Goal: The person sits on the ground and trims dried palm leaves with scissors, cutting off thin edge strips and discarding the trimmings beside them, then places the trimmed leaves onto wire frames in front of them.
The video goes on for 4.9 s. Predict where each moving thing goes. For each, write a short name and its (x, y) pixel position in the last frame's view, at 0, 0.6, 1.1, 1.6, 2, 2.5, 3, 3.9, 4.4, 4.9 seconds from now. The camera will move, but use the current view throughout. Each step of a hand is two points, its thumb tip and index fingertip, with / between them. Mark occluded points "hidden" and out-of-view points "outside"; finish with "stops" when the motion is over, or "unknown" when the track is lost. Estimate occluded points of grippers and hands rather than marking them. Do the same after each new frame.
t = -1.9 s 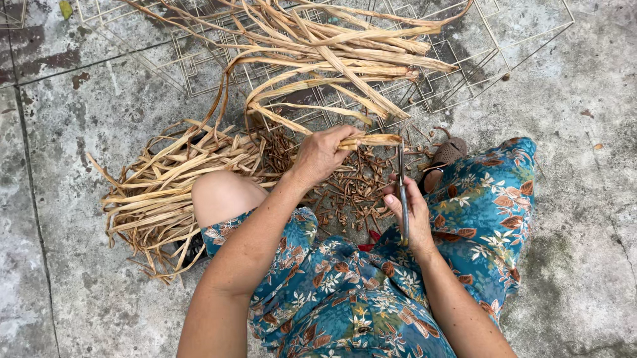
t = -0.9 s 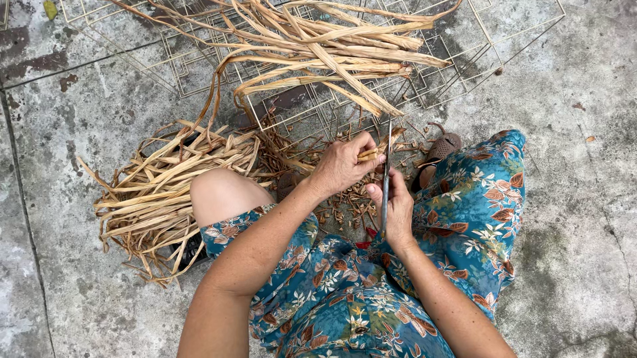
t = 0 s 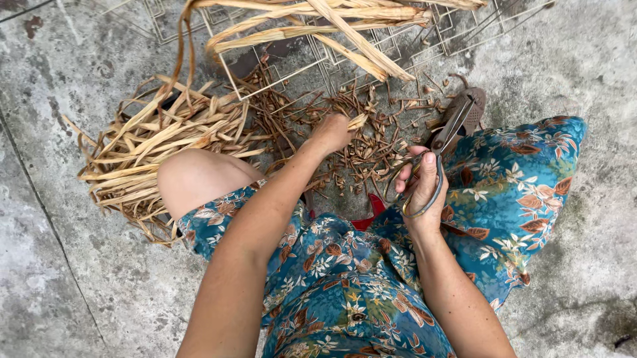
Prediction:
metal scissors: (436, 151) (426, 155) (431, 158) (459, 152) (384, 200) (387, 214) (403, 200) (344, 217) (355, 245) (388, 170)
bunch of dried palm leaves: (343, 127) (317, 163) (348, 149) (380, 183) (351, 182) (331, 199) (301, 204) (354, 249) (318, 234) (309, 237)
left hand: (357, 136)/(349, 134) (347, 158)/(342, 150) (388, 143)/(390, 140) (387, 193)/(390, 190) (366, 176)/(374, 155) (351, 206)/(352, 203) (328, 195)/(334, 181) (310, 192)/(348, 170) (267, 137)/(283, 113) (296, 152)/(317, 146)
right hand: (432, 154)/(413, 151) (420, 160)/(405, 159) (413, 158)/(415, 154) (417, 162)/(435, 147) (358, 213)/(375, 183) (375, 246)/(378, 203) (395, 220)/(381, 199) (339, 254)/(338, 227) (348, 269)/(343, 251) (382, 195)/(373, 172)

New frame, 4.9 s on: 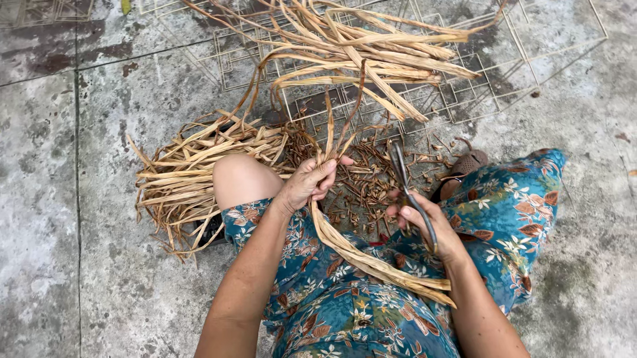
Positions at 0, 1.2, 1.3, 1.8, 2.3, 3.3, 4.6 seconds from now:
metal scissors: (407, 191) (394, 204) (397, 202) (398, 204) (409, 194) (390, 208) (404, 195)
bunch of dried palm leaves: (333, 239) (323, 243) (323, 243) (321, 242) (316, 243) (311, 247) (316, 250)
left hand: (334, 162)/(350, 162) (354, 187)/(366, 187) (353, 185)/(365, 185) (356, 187)/(366, 183) (343, 193)/(354, 186) (322, 205)/(327, 214) (348, 206)/(360, 204)
right hand: (401, 209)/(393, 195) (384, 212)/(381, 211) (388, 211)/(384, 210) (383, 215)/(388, 201) (400, 203)/(394, 196) (391, 216)/(377, 217) (393, 211)/(388, 201)

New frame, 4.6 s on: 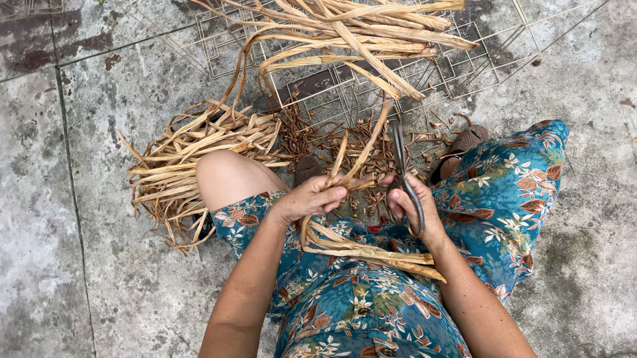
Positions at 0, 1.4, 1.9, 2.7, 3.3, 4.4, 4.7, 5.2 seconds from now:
metal scissors: (402, 176) (499, 128) (484, 135) (462, 101) (472, 100) (394, 137) (393, 135) (399, 129)
bunch of dried palm leaves: (315, 237) (82, 159) (182, 166) hidden hidden hidden hidden hidden
long dried palm leaf: hidden hidden hidden hidden (351, 1) (377, 150) (370, 176) (361, 196)
left hand: (345, 190)/(357, 187) (7, 162)/(14, 145) (137, 166)/(131, 179) (358, 59)/(358, 50) (381, 22)/(380, 10) (364, 91)/(379, 74) (368, 89)/(367, 86) (385, 110)/(373, 107)
right hand: (390, 192)/(386, 182) (470, 141)/(481, 129) (461, 144)/(468, 129) (447, 110)/(446, 104) (453, 109)/(456, 100) (380, 162)/(385, 136) (381, 157)/(387, 130) (384, 150)/(396, 123)

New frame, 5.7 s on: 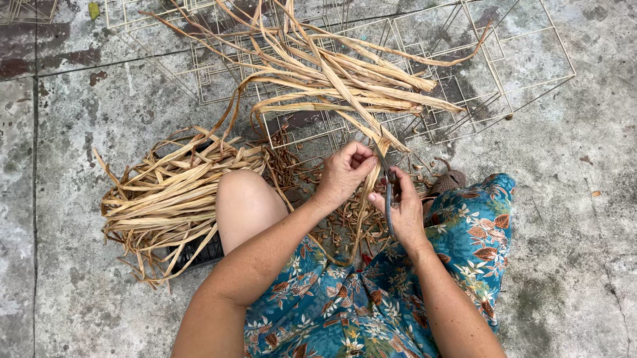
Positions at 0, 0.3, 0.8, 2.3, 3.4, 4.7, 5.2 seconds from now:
metal scissors: (387, 181) (387, 181) (401, 178) (410, 193) (437, 182) (434, 172) (434, 174)
long dried palm leaf: (352, 259) (354, 260) (353, 262) (311, 255) (104, 164) hidden hidden
long dried palm leaf: (328, 73) (328, 73) (328, 73) hidden hidden (323, 71) (236, 83)
left hand: (375, 160)/(371, 158) (377, 162)/(371, 161) (382, 165)/(377, 164) (316, 184)/(323, 182) (47, 147)/(72, 134) (370, 123)/(364, 99) (261, 100)/(245, 78)
right hand: (368, 195)/(392, 168) (366, 195)/(391, 171) (379, 193)/(389, 179) (399, 214)/(404, 184) (427, 190)/(422, 182) (422, 182)/(418, 174) (421, 182)/(417, 174)

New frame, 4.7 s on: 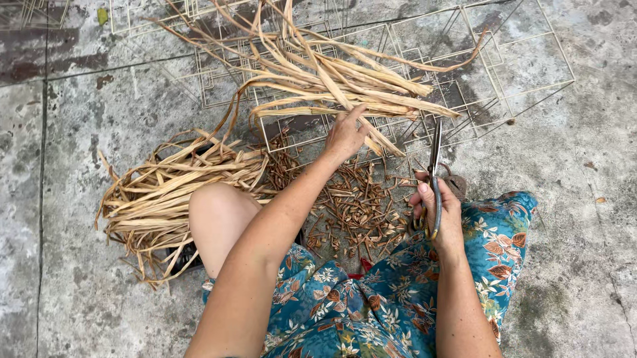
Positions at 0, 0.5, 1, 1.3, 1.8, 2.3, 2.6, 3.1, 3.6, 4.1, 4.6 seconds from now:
metal scissors: (433, 175) (432, 177) (410, 177) (425, 181) (425, 181) (427, 179) (425, 179) (416, 182) (385, 203) (374, 198) (383, 198)
long dried palm leaf: (323, 75) (236, 87) (252, 201) (304, 220) (354, 212) (372, 207) (361, 229) (361, 227) (353, 218) stops
left hand: (370, 126)/(364, 102) (260, 103)/(245, 81) (288, 202)/(283, 190) (353, 212)/(352, 208) (382, 217)/(383, 191) (383, 204)/(384, 197) (384, 205)/(388, 200) (384, 205)/(384, 199) (366, 178)/(367, 177) (361, 178)/(362, 181) (366, 183)/(367, 183)
right hand: (421, 185)/(417, 176) (420, 185)/(416, 176) (390, 196)/(398, 177) (403, 198)/(417, 172) (398, 195)/(410, 174) (401, 195)/(414, 172) (401, 196)/(412, 171) (392, 198)/(405, 175) (365, 214)/(383, 182) (358, 219)/(376, 191) (365, 213)/(374, 196)

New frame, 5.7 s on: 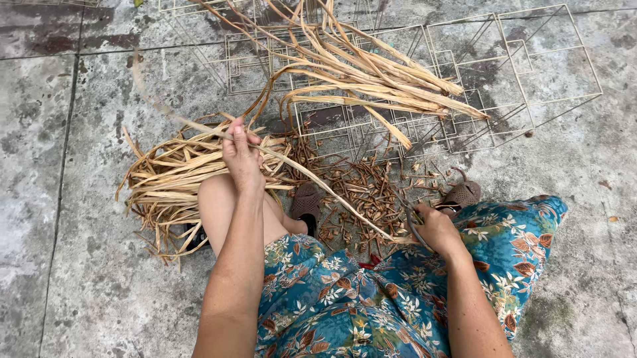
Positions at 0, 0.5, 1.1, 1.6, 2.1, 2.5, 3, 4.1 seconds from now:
metal scissors: (410, 215) (410, 192) (416, 192) (433, 187) (435, 183) (431, 182) (432, 178) (462, 168)
long dried palm leaf: (274, 154) (336, 185) (346, 202) (295, 165) (62, 142) (111, 161) (162, 181) (162, 181)
long dried palm leaf: (311, 88) (311, 88) (311, 88) (311, 88) (311, 88) (311, 88) (311, 91) (343, 194)
left hand: (237, 129)/(243, 120) (351, 176)/(355, 176) (368, 196)/(368, 192) (302, 155)/(311, 152) outside (98, 108)/(83, 99) (343, 95)/(340, 77) (359, 192)/(353, 191)
right hand: (410, 226)/(413, 214) (398, 209)/(412, 180) (401, 207)/(409, 188) (419, 199)/(420, 188) (423, 193)/(424, 186) (418, 191)/(419, 185) (417, 185)/(420, 178) (437, 179)/(445, 165)

